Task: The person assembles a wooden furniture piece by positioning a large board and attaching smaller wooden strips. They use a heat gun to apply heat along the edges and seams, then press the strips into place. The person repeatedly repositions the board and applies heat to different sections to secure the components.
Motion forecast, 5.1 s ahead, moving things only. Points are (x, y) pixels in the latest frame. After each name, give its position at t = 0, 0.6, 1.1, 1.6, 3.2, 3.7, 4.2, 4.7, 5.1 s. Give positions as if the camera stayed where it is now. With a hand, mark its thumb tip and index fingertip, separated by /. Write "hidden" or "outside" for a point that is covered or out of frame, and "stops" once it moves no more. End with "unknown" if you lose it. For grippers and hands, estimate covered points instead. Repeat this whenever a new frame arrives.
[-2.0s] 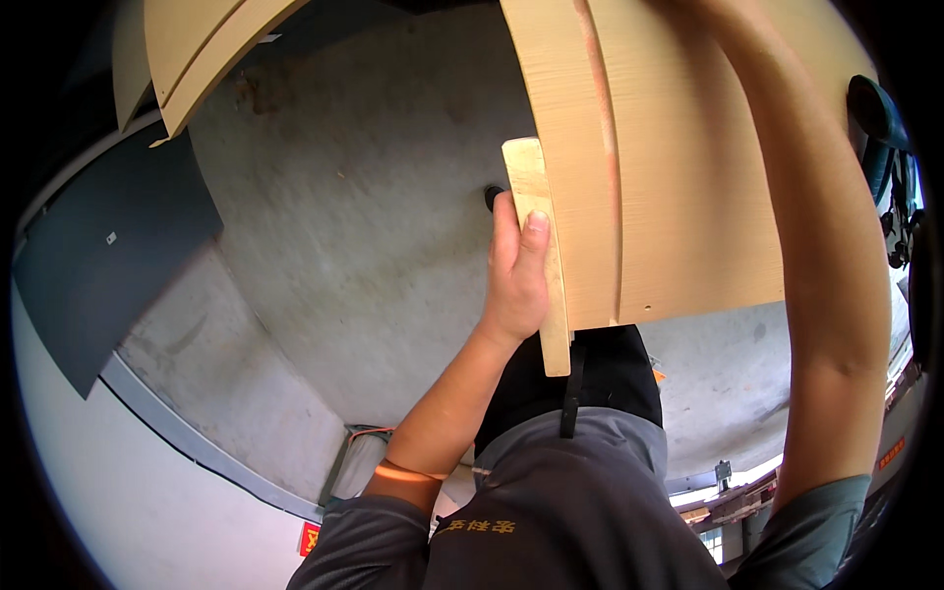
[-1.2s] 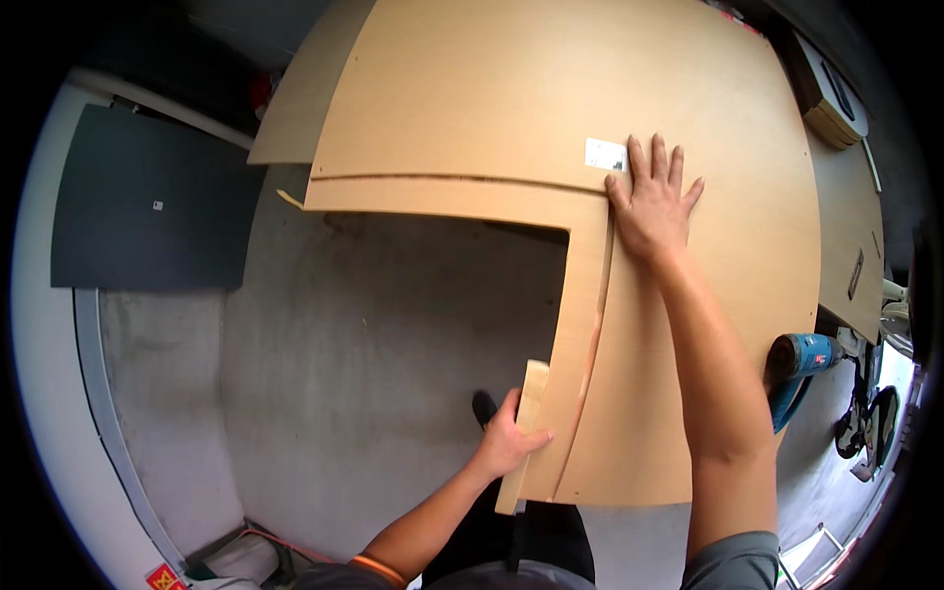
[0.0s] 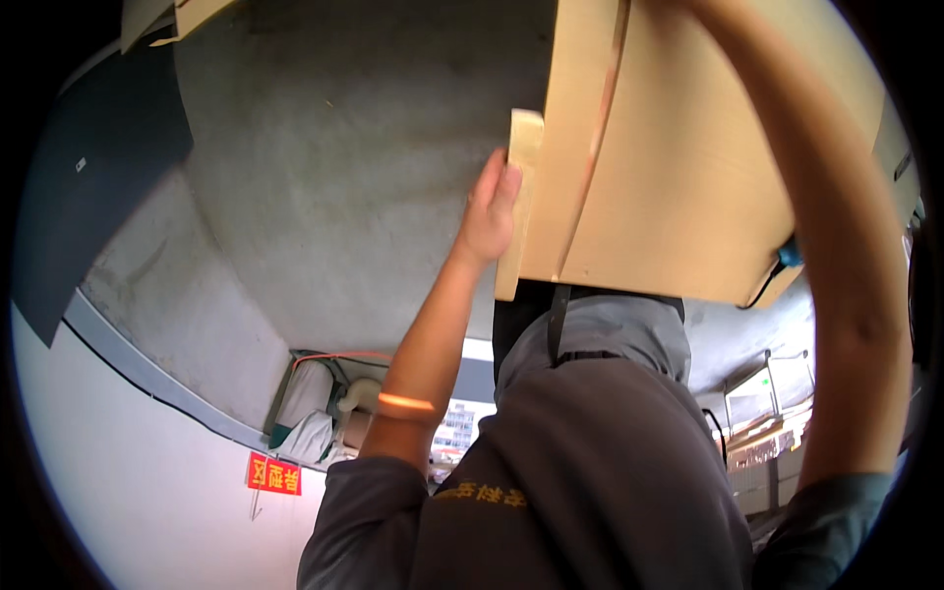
pale wooden block: (518, 204) (525, 199) (530, 180) (534, 203) (541, 184) (527, 275) (535, 272) (536, 284) (537, 283)
left hand: (502, 169)/(518, 165) (530, 156)/(531, 162) (536, 133)/(536, 142) (544, 166)/(513, 115) (563, 137)/(529, 81) (538, 258)/(509, 203) (543, 252)/(521, 198) (548, 272)/(518, 215) (546, 275)/(516, 220)

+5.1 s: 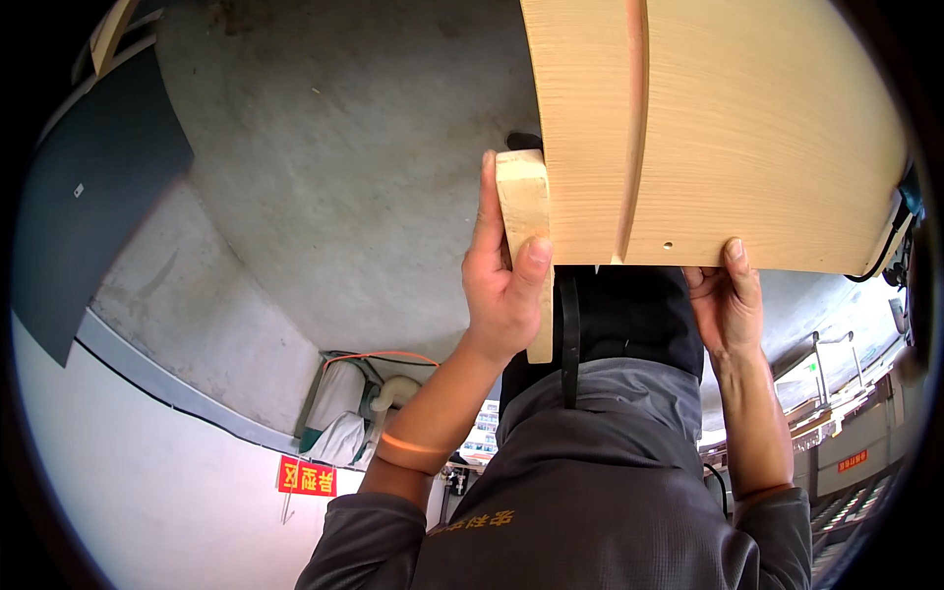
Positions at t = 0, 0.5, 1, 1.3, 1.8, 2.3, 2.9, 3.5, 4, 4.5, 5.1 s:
pale wooden block: (533, 255) (532, 259) (529, 306) (526, 260) (518, 292) (515, 310) (528, 297) (517, 248) (515, 254) (504, 215) (504, 151)
left hand: (544, 239)/(490, 159) (540, 242)/(488, 161) (543, 299)/(505, 222) (540, 248)/(485, 166) (539, 279)/(489, 199) (537, 303)/(493, 222) (547, 288)/(506, 213) (540, 239)/(473, 152) (539, 240)/(473, 156) (534, 211)/(458, 126) (541, 127)/(457, 43)
right hand: (737, 240)/(712, 212) (737, 235)/(707, 207) (744, 225)/(718, 197) (744, 223)/(714, 195) (740, 223)/(711, 198) (740, 224)/(712, 197) (740, 233)/(711, 202) (725, 249)/(694, 223) stops

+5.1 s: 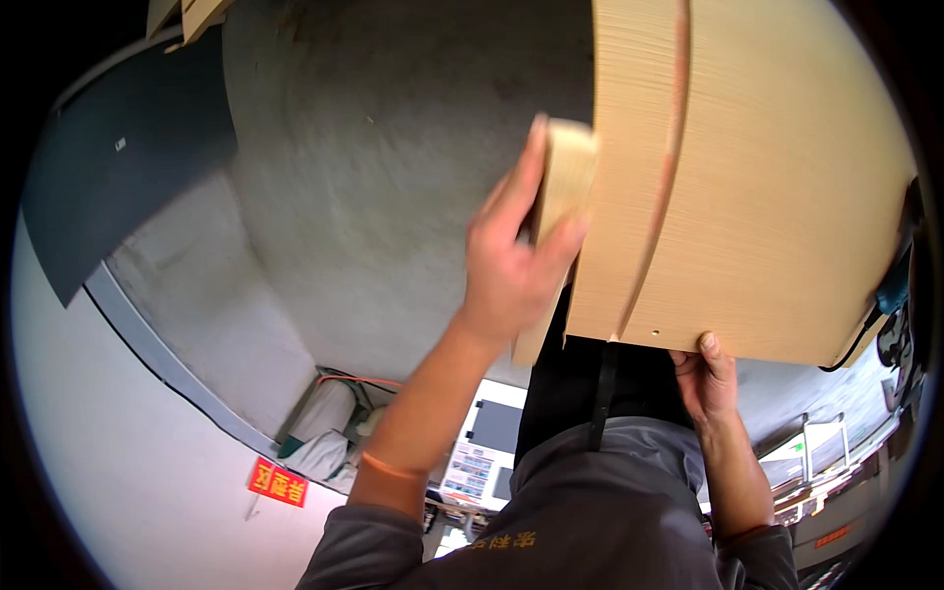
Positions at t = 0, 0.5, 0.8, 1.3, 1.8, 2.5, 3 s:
pale wooden block: (553, 239) (559, 327) (570, 288) (557, 230) (547, 140) (537, 76) (507, 47)
left hand: (586, 226)/(532, 137) (578, 343)/(561, 270) (585, 306)/(574, 219) (588, 223)/(554, 126) (583, 102)/(533, 18) (577, 26)/outside outside
right hand: (710, 335)/(693, 305) (737, 336)/(725, 304) (732, 343)/(720, 309) (710, 347)/(694, 316) unknown

